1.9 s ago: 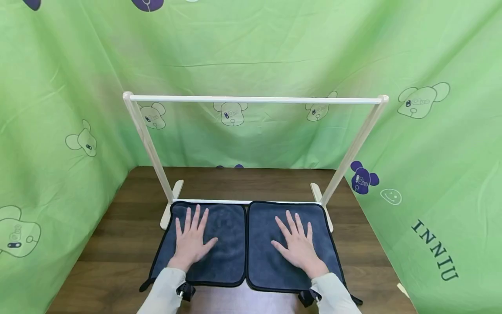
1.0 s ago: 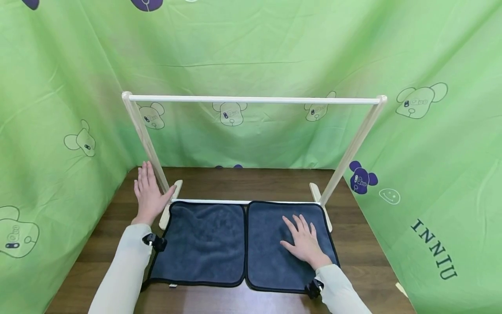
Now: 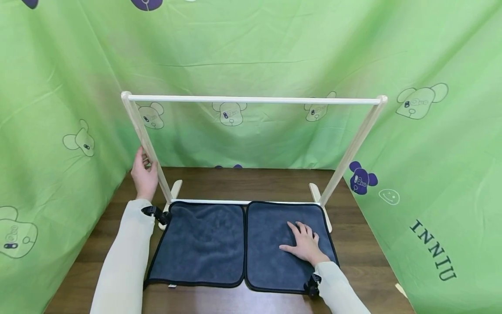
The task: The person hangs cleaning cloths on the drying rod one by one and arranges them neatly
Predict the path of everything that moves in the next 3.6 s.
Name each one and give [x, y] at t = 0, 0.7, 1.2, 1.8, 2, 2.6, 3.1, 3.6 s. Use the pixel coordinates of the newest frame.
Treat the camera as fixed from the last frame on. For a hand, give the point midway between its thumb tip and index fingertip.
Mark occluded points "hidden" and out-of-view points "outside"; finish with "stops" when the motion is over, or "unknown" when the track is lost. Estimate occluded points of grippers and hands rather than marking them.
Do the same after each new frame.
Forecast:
dark gray cleaning cloth: [288, 247] [286, 249] [284, 249] [279, 241] [282, 231] [293, 211] [296, 189] [303, 173]
right hand: [297, 234] [293, 240] [296, 246] [302, 233] [305, 227] [311, 208] [317, 187] [329, 163]

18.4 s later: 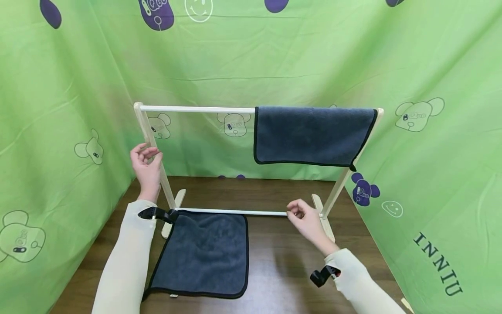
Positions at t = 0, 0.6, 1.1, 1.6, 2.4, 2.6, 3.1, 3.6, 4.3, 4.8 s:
dark gray cleaning cloth: [205, 252] [205, 252] [205, 252] [205, 252] [206, 248] [207, 247] [210, 247] [211, 247] [212, 234] [217, 221]
left hand: [168, 148] [166, 149] [169, 152] [171, 157] stops
right hand: [302, 211] [276, 245] [256, 258] [232, 255] [240, 248] [243, 247] [244, 245] [245, 240] [237, 222] [236, 209]

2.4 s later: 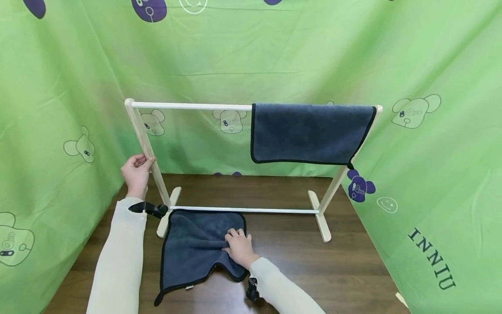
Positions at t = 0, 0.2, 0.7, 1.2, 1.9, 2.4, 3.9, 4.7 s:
dark gray cleaning cloth: [202, 247] [204, 246] [207, 246] [208, 246] [210, 234] [214, 220] [207, 167] [199, 137]
right hand: [237, 247] [240, 245] [242, 243] [242, 238] [235, 221] [234, 208] [227, 149] [219, 117]

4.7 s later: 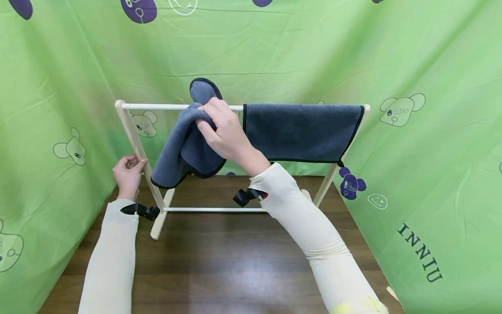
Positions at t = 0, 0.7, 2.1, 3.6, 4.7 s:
dark gray cleaning cloth: [191, 138] [185, 106] [205, 119] [203, 122] [189, 116]
left hand: [158, 157] [157, 158] [158, 158] [198, 145] [162, 113]
right hand: [210, 118] [204, 73] [229, 101] [230, 104] [239, 102]

